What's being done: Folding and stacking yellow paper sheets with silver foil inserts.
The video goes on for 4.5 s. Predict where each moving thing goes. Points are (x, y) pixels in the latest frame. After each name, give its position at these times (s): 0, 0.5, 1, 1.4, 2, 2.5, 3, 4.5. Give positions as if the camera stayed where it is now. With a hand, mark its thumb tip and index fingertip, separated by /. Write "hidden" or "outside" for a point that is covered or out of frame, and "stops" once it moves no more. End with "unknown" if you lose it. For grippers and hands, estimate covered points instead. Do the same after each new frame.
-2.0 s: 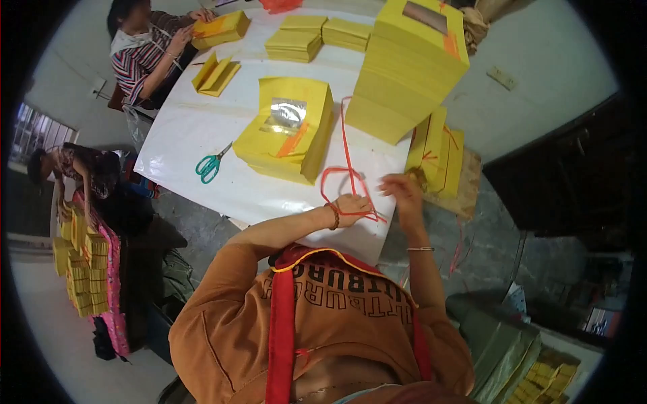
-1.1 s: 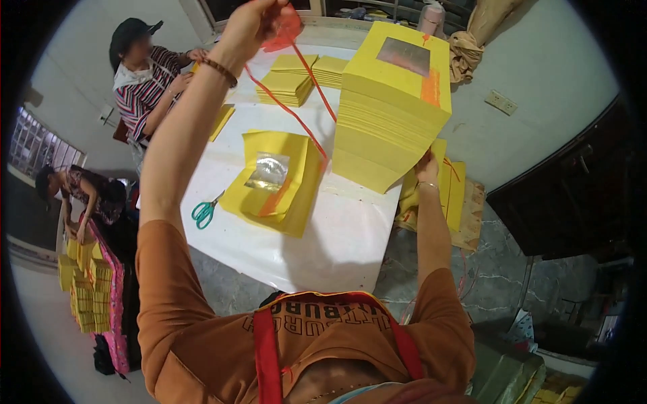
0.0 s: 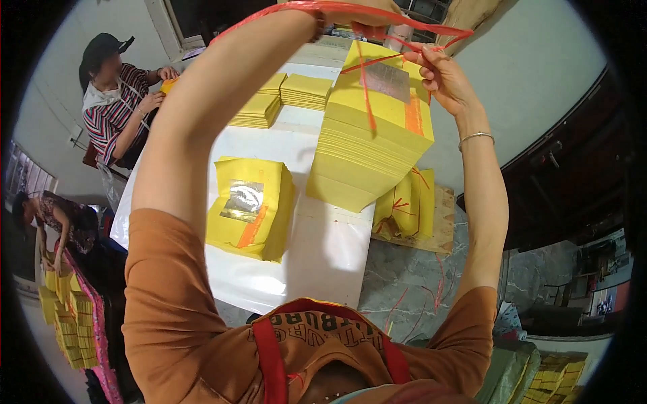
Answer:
red plastic ribbon: (389, 35) (383, 105) (388, 96) (382, 100) (379, 70) (390, 97) (401, 81) (398, 80)
left hand: (411, 24)/(396, 34) (408, 42)/(413, 39) (404, 37)/(405, 33) (349, 65)/(344, 62) (385, 42)/(375, 36) (406, 62)/(401, 66) (363, 73)/(380, 83) (402, 61)/(402, 59)
right hand: (426, 44)/(410, 45) (410, 58)/(411, 52) (437, 68)/(441, 66) (432, 108)/(441, 117) (398, 80)/(394, 75) (388, 87)/(389, 89) (411, 68)/(412, 73) (411, 71)/(422, 74)

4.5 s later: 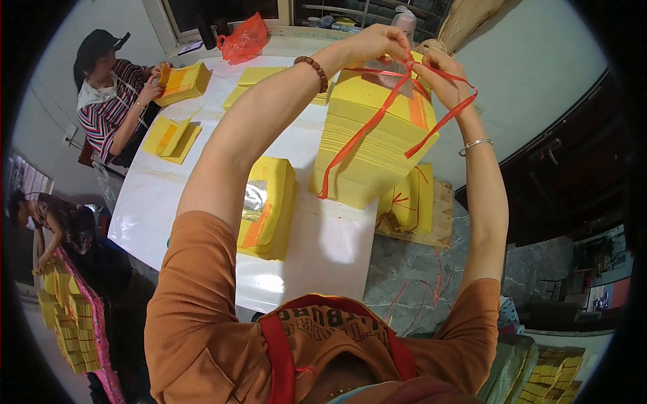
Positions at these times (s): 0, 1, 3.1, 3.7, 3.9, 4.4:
red plastic ribbon: (404, 77) (431, 195) stops
tall stack of yellow paper: (376, 131) (373, 129) (391, 118) (345, 176) stops
short stack of yellow foil paper: (265, 207) (265, 207) (265, 207) (265, 207) (252, 204) (279, 205)
left hand: (406, 56)/(405, 55) (315, 118)/(325, 130) (329, 131)/(339, 139) (235, 186)/(237, 176) (201, 187)/(214, 185) (233, 196)/(256, 197)

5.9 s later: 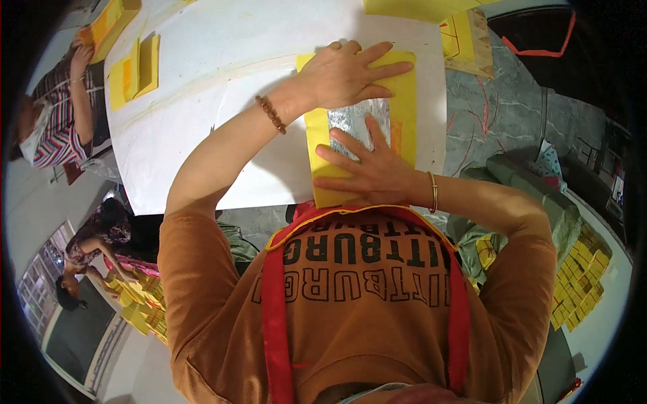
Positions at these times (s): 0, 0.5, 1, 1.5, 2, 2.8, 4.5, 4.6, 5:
short stack of yellow foil paper: (359, 126) (359, 123) (359, 122) (362, 123) (360, 123) (358, 119) (379, 102) (380, 104) (379, 110)
left hand: (382, 89)/(406, 66) (397, 73)/(404, 49) (401, 61)/(386, 49) (400, 59)/(387, 46) (336, 102)/(316, 59) (275, 114)/(285, 90) (285, 90)/(316, 74) (290, 84)/(322, 69) (301, 94)/(328, 74)
right hand: (347, 202)/(319, 181) (339, 205)/(314, 189) (340, 204)/(314, 200) (341, 204)/(315, 204) (352, 200)/(327, 189) (420, 121)/(424, 87) (438, 58)/(406, 46) (433, 52)/(402, 42) (422, 69)/(394, 58)

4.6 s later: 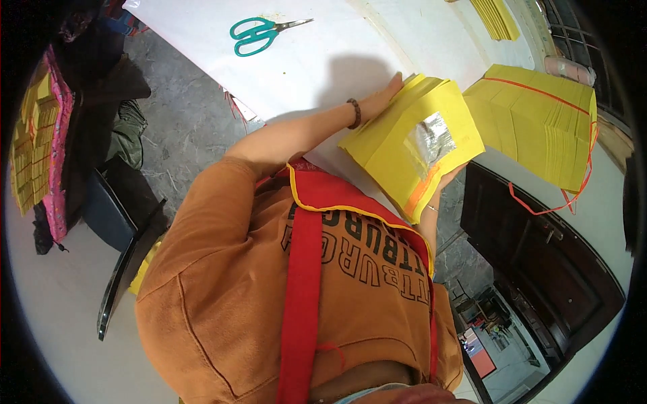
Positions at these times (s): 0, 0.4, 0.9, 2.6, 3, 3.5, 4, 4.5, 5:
short stack of yellow foil paper: (414, 143) (414, 146) (411, 142) (408, 145) (420, 145) (399, 128) (396, 127) (402, 132) (404, 144)
left hand: (405, 76)/(409, 89) (401, 88)/(409, 95) (407, 88)/(406, 77) (439, 118)/(441, 105) (458, 111)/(466, 94) (371, 82)/(381, 83) (365, 80)/(374, 94) (360, 94)/(369, 98) (362, 97)/(370, 96)

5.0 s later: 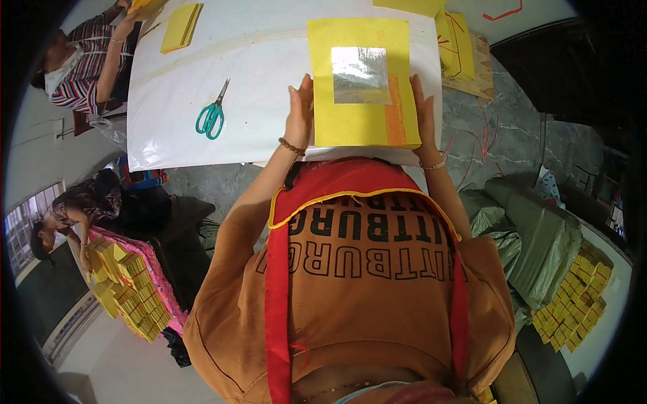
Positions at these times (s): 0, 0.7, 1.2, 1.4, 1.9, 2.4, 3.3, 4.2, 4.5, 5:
folded yellow paper sheets: hidden hidden (363, 83) (364, 79) (361, 75) (360, 74) (364, 102) (364, 84) stops
left hand: (291, 88)/(311, 79) (327, 113)/(315, 71) (352, 146)/(361, 113) (352, 135)/(358, 113) (347, 122)/(343, 120) (343, 112)/(340, 115) (325, 123)/(340, 110) (332, 77)/(322, 62) (384, 113)/(395, 77) (380, 132)/(384, 89)
right hand: (429, 94)/(409, 77) (445, 124)/(419, 90) (425, 117)/(396, 108) (426, 111)/(397, 109) (429, 109)/(396, 106) (407, 115)/(397, 101) (404, 138)/(393, 117) (396, 94)/(400, 74) (394, 96)/(399, 75) (381, 148)/(384, 108)

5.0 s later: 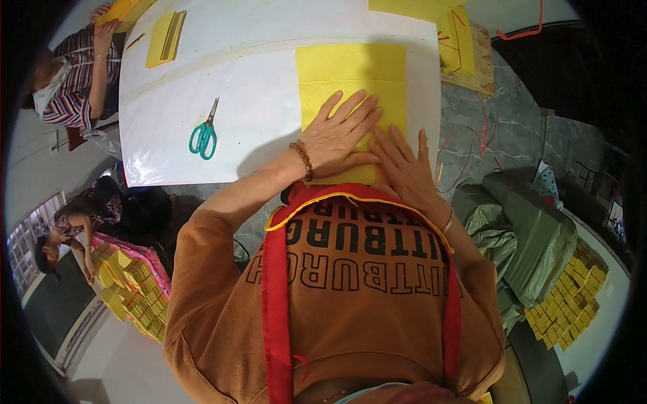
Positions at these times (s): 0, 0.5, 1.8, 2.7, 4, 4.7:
folded yellow paper sheets: (353, 113) (354, 112) (265, 93) stops
left hand: (372, 158)/(378, 113) (362, 146)/(378, 120) (293, 107)/(290, 78) (215, 137)/(208, 123) (257, 163)/(250, 161) (339, 180)/(340, 146)
right hand: (373, 176)/(376, 136) (412, 139)/(400, 120) (422, 126)/(417, 117) (430, 105)/(423, 93) (449, 99)/(445, 91) (401, 133)/(395, 124)

